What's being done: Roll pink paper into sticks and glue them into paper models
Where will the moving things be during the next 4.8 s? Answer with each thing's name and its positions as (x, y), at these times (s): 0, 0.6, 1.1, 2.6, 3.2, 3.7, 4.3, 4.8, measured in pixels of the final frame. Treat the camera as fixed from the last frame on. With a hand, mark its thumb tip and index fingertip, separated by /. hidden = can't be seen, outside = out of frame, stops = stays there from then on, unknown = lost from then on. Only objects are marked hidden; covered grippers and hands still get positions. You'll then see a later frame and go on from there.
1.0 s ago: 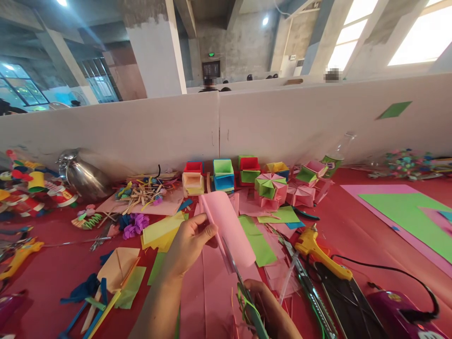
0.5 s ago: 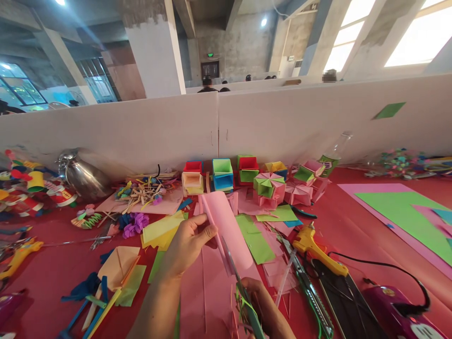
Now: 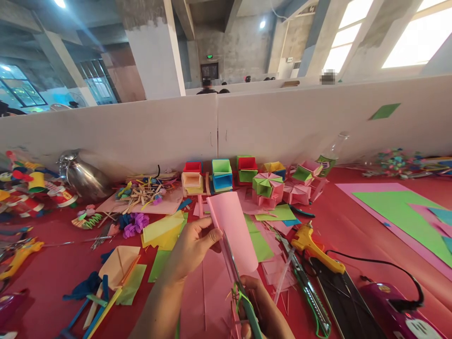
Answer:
rolled pink paper stick: (220, 234) (223, 239) (224, 241) (234, 250) (209, 240) (219, 268) (235, 265) (222, 233)
pink paper sheet piece: (237, 232) (242, 238) (240, 257) (240, 230) (240, 243) stops
green-handled scissors: (239, 287) (242, 287) (245, 281) (244, 267) (232, 280) (237, 293) stops
left hand: (226, 229)/(227, 235) (228, 231)/(229, 234) (227, 234)/(224, 240) (239, 248)/(229, 214) (213, 231)/(210, 218) (225, 259)/(220, 239) (242, 256)/(233, 237) (225, 225)/(221, 223)
right hand: (242, 325)/(233, 290) (251, 314)/(235, 278) (255, 303)/(237, 277) (240, 274)/(235, 265) (239, 292)/(236, 290) (245, 282)/(240, 275) (244, 256)/(239, 259) (299, 249)/(295, 244)

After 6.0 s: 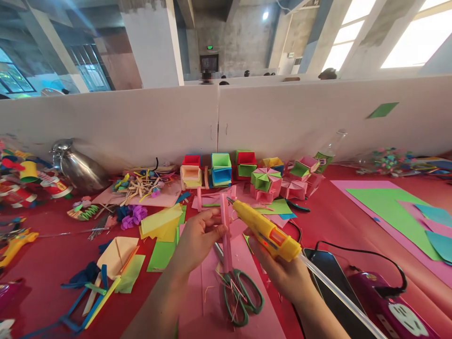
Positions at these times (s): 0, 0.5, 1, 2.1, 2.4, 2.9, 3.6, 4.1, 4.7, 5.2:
rolled pink paper stick: (226, 233) (227, 234) (225, 233) (217, 223) (214, 220) (209, 217) (204, 215) (200, 212) (196, 210) (195, 210)
yellow hot glue gun: (267, 231) (266, 230) (264, 235) (257, 247) (255, 253) (253, 260) (251, 262) (252, 269) (253, 273) (252, 274)
left hand: (229, 225)/(228, 213) (232, 226)/(230, 213) (230, 225)/(228, 209) (220, 216)/(221, 204) (217, 214)/(215, 200) (210, 210)/(209, 197) (205, 209)/(203, 194) (203, 208)/(201, 194) (197, 206)/(194, 191) (198, 206)/(195, 192)
right hand: (252, 239)/(247, 238) (249, 236)/(250, 240) (248, 239)/(253, 246) (241, 253)/(248, 265) (239, 258)/(249, 271) (239, 268)/(255, 282) (237, 270)/(251, 283) (238, 274)/(253, 290) (241, 281)/(255, 295) (239, 279)/(257, 294)

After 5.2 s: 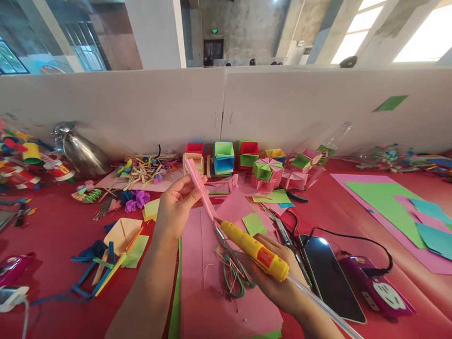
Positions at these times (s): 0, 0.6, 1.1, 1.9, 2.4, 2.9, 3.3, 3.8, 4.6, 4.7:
rolled pink paper stick: (201, 191) (199, 191) (195, 188) (213, 191) (214, 179) (215, 182) (219, 185) (221, 187) (216, 186) (216, 186)
yellow hot glue gun: (254, 250) (254, 253) (271, 237) (290, 219) (296, 198) stops
left hand: (205, 187)/(201, 174) (202, 186)/(198, 173) (197, 183)/(193, 173) (213, 185)/(207, 175) (210, 175)/(200, 168) (213, 178)/(203, 172) (218, 181)/(210, 176) (219, 184)/(212, 178) (231, 193)/(233, 185) (230, 192)/(233, 185)
right hand: (241, 254)/(258, 267) (243, 258)/(256, 269) (264, 238)/(266, 239) (271, 213)/(274, 203) (234, 193)/(234, 193) (239, 194)/(238, 195) (244, 196)/(243, 198) (247, 197)/(246, 202) (246, 199)/(243, 203) (246, 199)/(242, 204)

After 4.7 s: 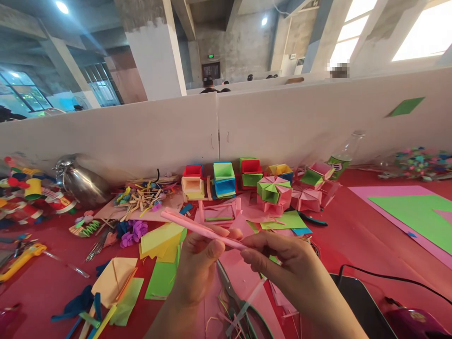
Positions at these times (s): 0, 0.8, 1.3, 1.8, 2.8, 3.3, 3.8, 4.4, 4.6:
rolled pink paper stick: (205, 232) (205, 230) (203, 225) (200, 229) (222, 235) (228, 237) (227, 243) (224, 241) (222, 240)
left hand: (221, 241)/(224, 231) (221, 238)/(219, 224) (218, 230)/(218, 223) (216, 233)/(216, 228) (234, 246)/(237, 241) (255, 265)/(255, 263) (228, 246)/(230, 242) (225, 240)/(227, 235) (223, 237)/(221, 224)
right hand: (242, 249)/(239, 253) (242, 251)/(242, 233) (261, 231)/(260, 252) (239, 243)/(242, 225) (284, 218)/(274, 203) (236, 246)/(235, 248) (238, 249)/(234, 250) (236, 251)/(232, 238) (232, 254)/(232, 232)

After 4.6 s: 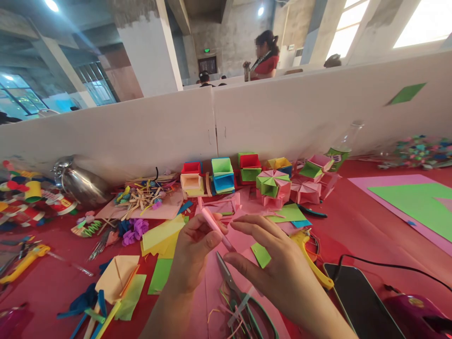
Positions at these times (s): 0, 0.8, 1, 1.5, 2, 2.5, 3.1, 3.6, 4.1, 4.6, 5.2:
rolled pink paper stick: (220, 234) (240, 260) (241, 261) (239, 266) (234, 250) (223, 246) (269, 274) (274, 298) (269, 228) (258, 236) (257, 238)
left hand: (221, 231)/(219, 218) (245, 246)/(242, 237) (246, 247)/(246, 253) (250, 249)/(250, 252) (229, 226)/(234, 224) (201, 230)/(205, 222) (237, 257)/(242, 246) (253, 304)/(245, 262) (197, 225)/(199, 233) (223, 246)/(223, 230) (222, 242)/(218, 242)
right hand: (230, 248)/(230, 226) (240, 236)/(239, 236) (241, 237)/(239, 236) (238, 235)/(238, 236) (261, 220)/(255, 229) (331, 229)/(316, 231) (332, 297)/(308, 265) (330, 308)/(315, 276) (338, 238)/(329, 211) (301, 234)/(295, 214) (300, 232)/(295, 206)

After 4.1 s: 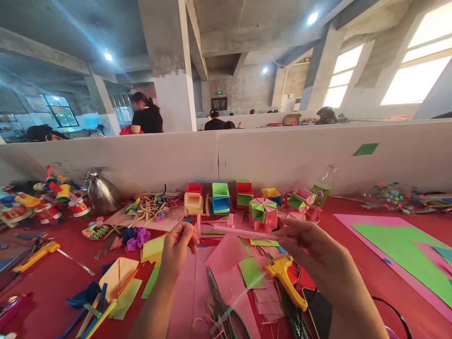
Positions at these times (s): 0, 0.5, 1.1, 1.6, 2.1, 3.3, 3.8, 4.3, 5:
rolled pink paper stick: (244, 233) (236, 239) (235, 240) (230, 232) (223, 226) (228, 232) (228, 237) (230, 240) (228, 251)
left hand: (195, 226)/(195, 234) (211, 241)/(212, 232) (211, 240)/(208, 241) (204, 234)/(200, 237) (198, 228)/(195, 232) (201, 232)/(198, 235) (202, 236)/(198, 237) (204, 237)/(199, 239) (212, 253)/(216, 249)
right hand: (282, 239)/(281, 223) (265, 240)/(264, 227) (264, 238)/(264, 221) (283, 226)/(283, 220) (282, 223)/(275, 216) (283, 224)/(290, 242) (277, 228)/(275, 231) (254, 243)/(251, 241) (248, 250)/(241, 236)

